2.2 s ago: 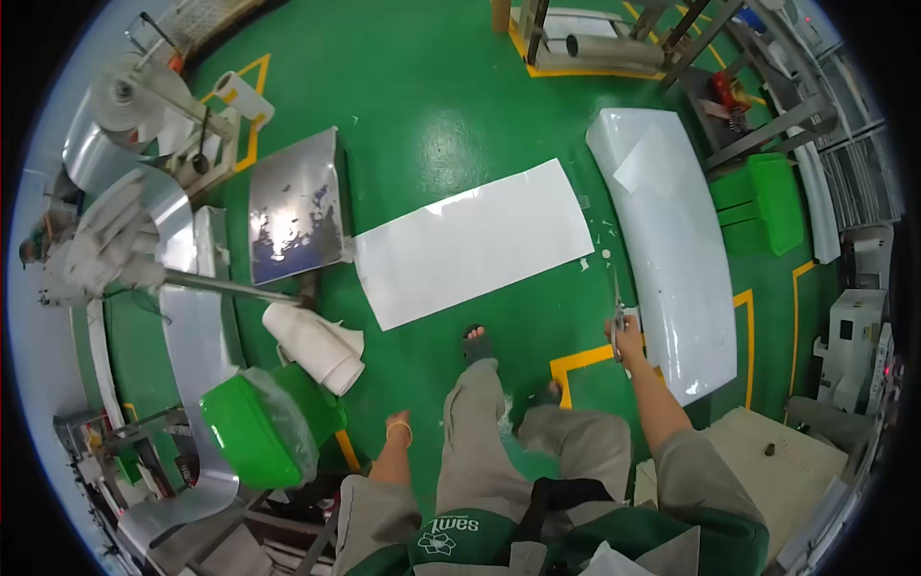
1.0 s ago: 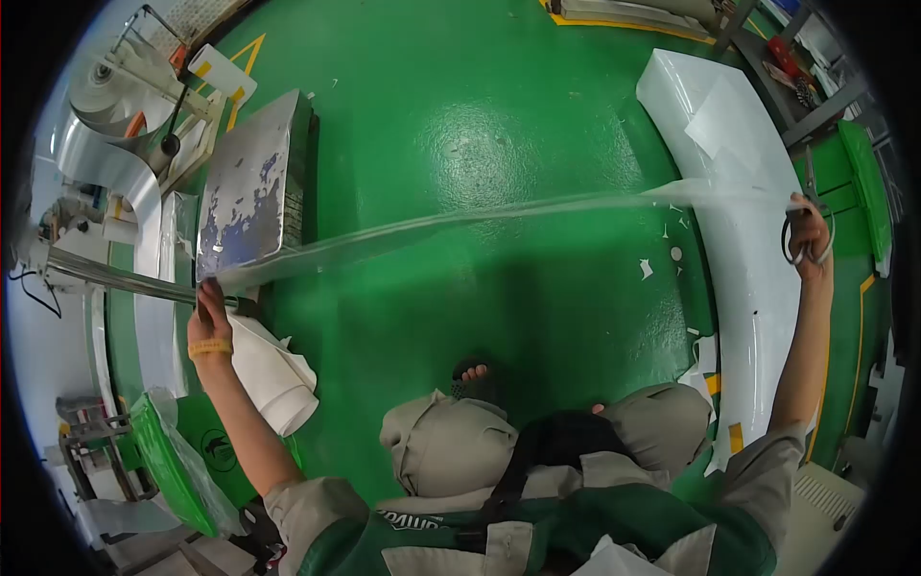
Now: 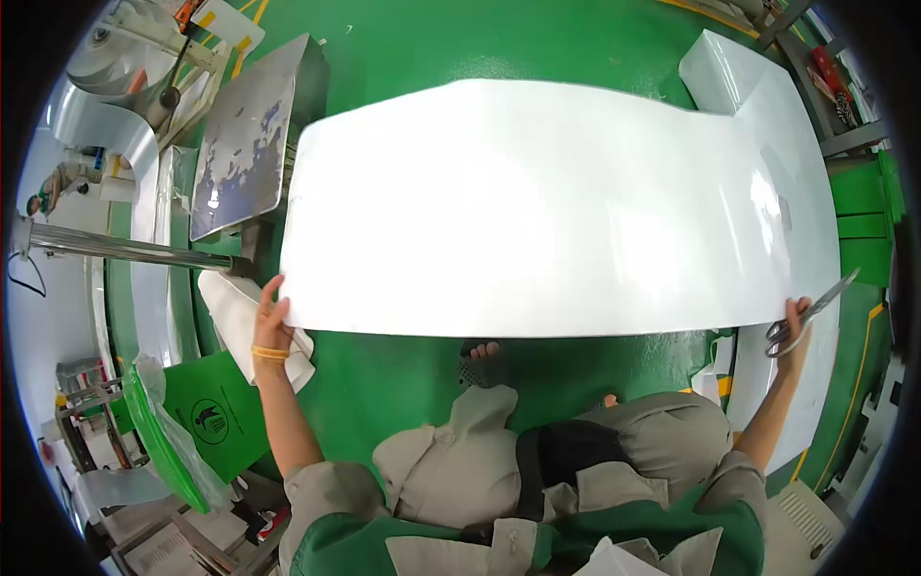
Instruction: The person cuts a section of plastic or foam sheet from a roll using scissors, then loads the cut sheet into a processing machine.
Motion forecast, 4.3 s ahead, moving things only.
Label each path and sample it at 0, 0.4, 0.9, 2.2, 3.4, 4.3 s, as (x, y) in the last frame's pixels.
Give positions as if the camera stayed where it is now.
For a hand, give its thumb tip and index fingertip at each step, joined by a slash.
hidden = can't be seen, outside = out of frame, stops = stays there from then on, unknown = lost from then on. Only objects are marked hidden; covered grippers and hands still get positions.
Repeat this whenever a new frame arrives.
large glossy white sheet: (530, 213) (528, 254) (568, 248) (538, 223) hidden hidden
metal scissors: (806, 315) (716, 318) (717, 330) (723, 316) hidden hidden
left hand: (283, 297)/(278, 272) (333, 303)/(336, 303) (400, 311)/(403, 310) (392, 265)/(393, 261) unknown
right hand: (790, 301)/(797, 306) (701, 327)/(709, 328) (706, 339)/(714, 335) (724, 344)/(733, 328) unknown

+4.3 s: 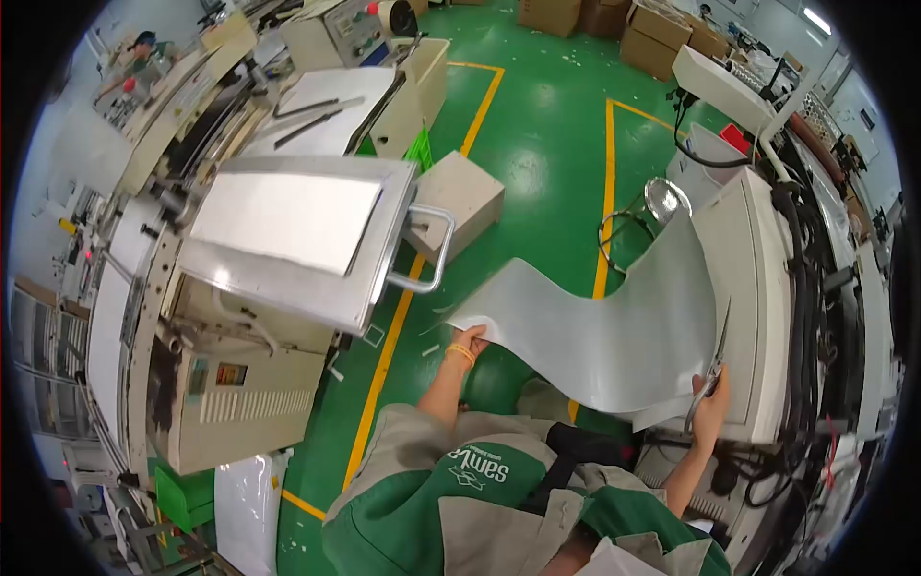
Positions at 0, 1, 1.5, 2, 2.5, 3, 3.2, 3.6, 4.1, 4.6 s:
large glossy white sheet: (604, 338) (566, 88) (468, 59) (425, 99) (376, 131) (381, 122) (387, 110) (427, 94) (428, 82) (426, 80)
metal scissors: (714, 367) (618, 60) (505, 36) (481, 50) (459, 65) (439, 78) (454, 60) (449, 64) (463, 49) (473, 62)
left hand: (482, 329)/(474, 318) (516, 89)/(503, 78) (490, 46)/(490, 34) (438, 73)/(435, 64) (411, 101)/(404, 100) (416, 97)/(408, 100) (426, 81)/(419, 79) (445, 72)/(438, 68) (455, 69)/(456, 72) (456, 67)/(454, 72)
right hand: (699, 377)/(711, 364) (604, 64)/(605, 63) (489, 37)/(486, 44) (423, 80)/(422, 87) (406, 89)/(406, 95) (430, 78)/(431, 83) (453, 58)/(455, 66) (443, 67)/(446, 67) (461, 49)/(461, 53) (473, 60)/(474, 67)

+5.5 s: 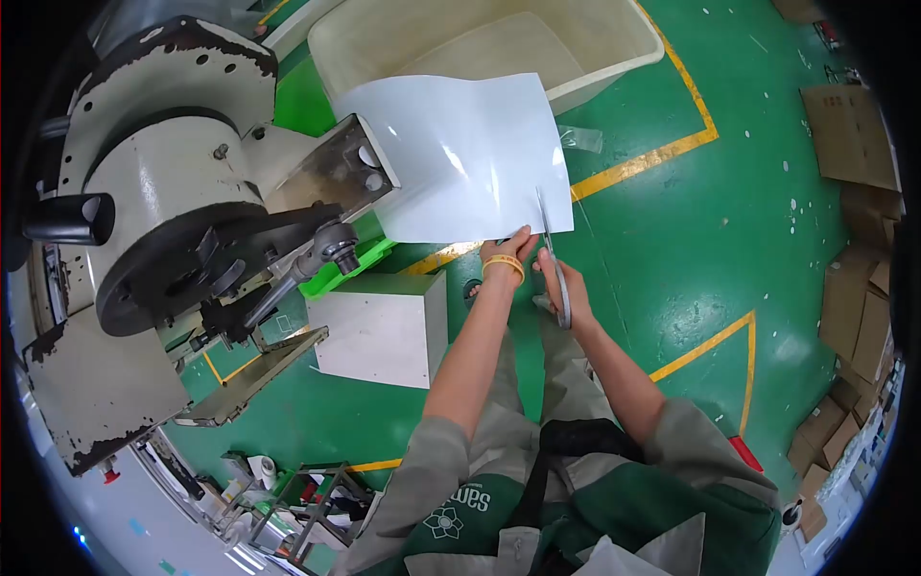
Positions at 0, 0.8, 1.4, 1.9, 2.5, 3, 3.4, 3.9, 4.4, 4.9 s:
large glossy white sheet: (463, 158) (464, 167) (460, 208) (357, 277) (356, 207) stops
metal scissors: (553, 256) (553, 200) (566, 115) (540, 273) (594, 293) (495, 404) (342, 501) (492, 475) (583, 253) (574, 185)
narrow white offcut strip: hidden hidden (555, 230) (544, 194) (544, 194) (544, 194) (544, 194) (544, 194) (544, 194) (539, 174)
left hand: (529, 230)/(514, 222) (540, 252)/(524, 238) (499, 323)/(491, 306) (352, 297)/(353, 296) (444, 363)/(454, 370) (416, 488)/(420, 486) (430, 531)/(431, 531) (433, 496)/(435, 493) (504, 435)/(498, 436) (535, 406)/(532, 410)
right hand: (545, 255)/(540, 268) (544, 188)/(535, 215) (555, 95)/(549, 121) (526, 267)/(526, 278) (582, 305)/(591, 301) (487, 419)/(498, 403) (355, 514)/(354, 497) (489, 488)/(488, 468) (584, 263)/(590, 252) (571, 195)/(579, 184)

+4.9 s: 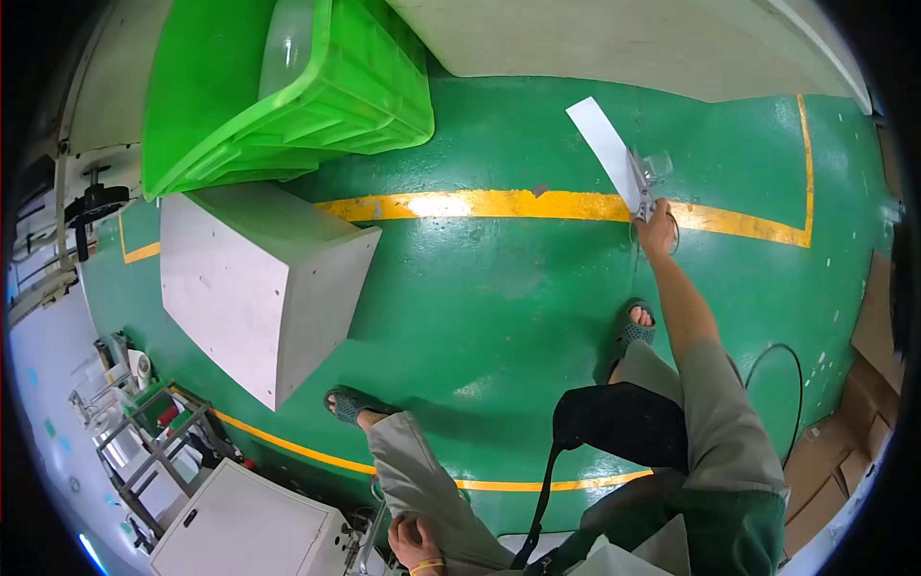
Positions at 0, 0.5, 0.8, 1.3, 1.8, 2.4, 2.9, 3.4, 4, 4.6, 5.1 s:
metal scissors: (648, 202) (469, 391) (88, 130) (125, 535) hidden hidden hidden hidden hidden (29, 253) (35, 238)
narrow white offcut strip: (607, 153) (430, 336) (92, 114) hidden hidden hidden hidden hidden hidden hidden hidden
left hand: (421, 523)/(415, 524) (390, 528)/(386, 526) (352, 530)/(356, 528) (247, 531)/(254, 528) (195, 506)/(200, 504) (101, 437)/(102, 434) unknown
right hand: (635, 213)/(656, 206) (476, 392)/(491, 376) (97, 183)/(105, 127) (127, 538)/(128, 513) unknown

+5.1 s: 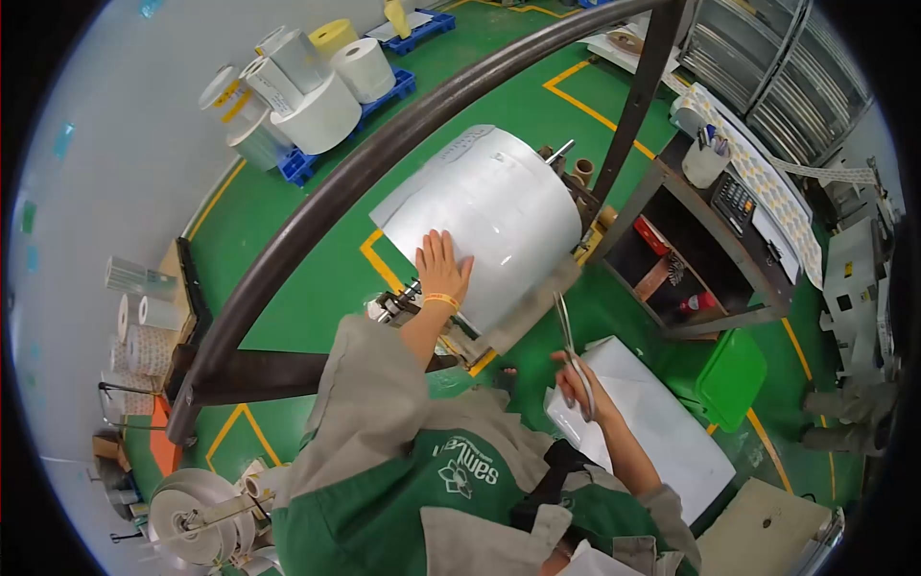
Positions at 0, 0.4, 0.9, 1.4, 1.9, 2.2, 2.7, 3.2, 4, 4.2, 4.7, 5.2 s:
metal scissors: (571, 353) (523, 309) (485, 302) (469, 272) (469, 263) (466, 270) (479, 277) (532, 260) (519, 249) (517, 245) (538, 249) (535, 251)
clear plastic wrap film: hidden hidden hidden hidden hidden (484, 235) (492, 236) (491, 243) (499, 255) (496, 252) (503, 253) (504, 257)
left hand: (469, 256)/(445, 231) (438, 229)/(429, 206) (439, 242)/(446, 224) (446, 252)/(452, 231) (453, 255)/(453, 234) (447, 263)/(455, 239) (461, 263)/(462, 251) (459, 260)/(461, 249) (469, 272)/(470, 256) (468, 273)/(469, 256) (469, 276)/(473, 261) (474, 281)/(476, 262)
right hand: (565, 370)/(556, 362) (517, 313)/(505, 310) (493, 306)/(465, 311) (477, 273)/(451, 284) (474, 267)/(448, 272) (479, 267)/(454, 274) (491, 275)/(463, 285) (530, 250)/(516, 255) (502, 262)/(524, 255) (510, 261)/(525, 253) (511, 246)/(527, 246) (509, 248)/(525, 249)

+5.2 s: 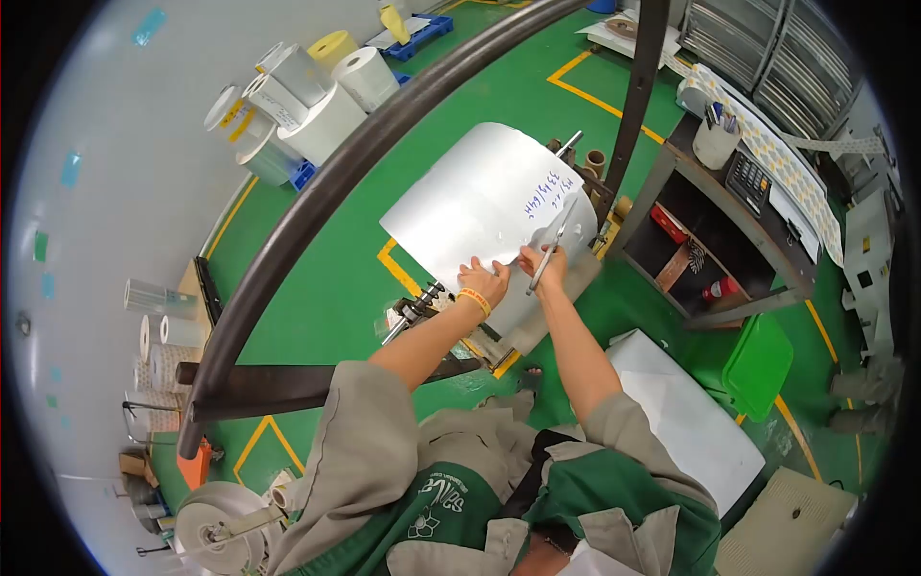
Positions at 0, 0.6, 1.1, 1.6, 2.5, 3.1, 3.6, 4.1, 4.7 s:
metal scissors: (551, 248) (558, 205) (649, 210) hidden hidden hidden hidden hidden hidden
large silvery-white sheet roll: (489, 216) (490, 219) (503, 227) (496, 226) (500, 229) (502, 231) (503, 227) (526, 234) (526, 234)
clear plastic wrap film: (521, 256) (532, 243) (567, 229) (683, 248) (805, 231) (764, 345) (714, 456) (773, 473) outside
left hand: (492, 283)/(493, 263) (504, 299)/(507, 278) (528, 346)/(529, 332) (488, 262)/(441, 229) unknown
right hand: (525, 247)/(542, 247) (520, 225)/(543, 214) (583, 229)/(616, 200) (861, 312)/(871, 262) unknown

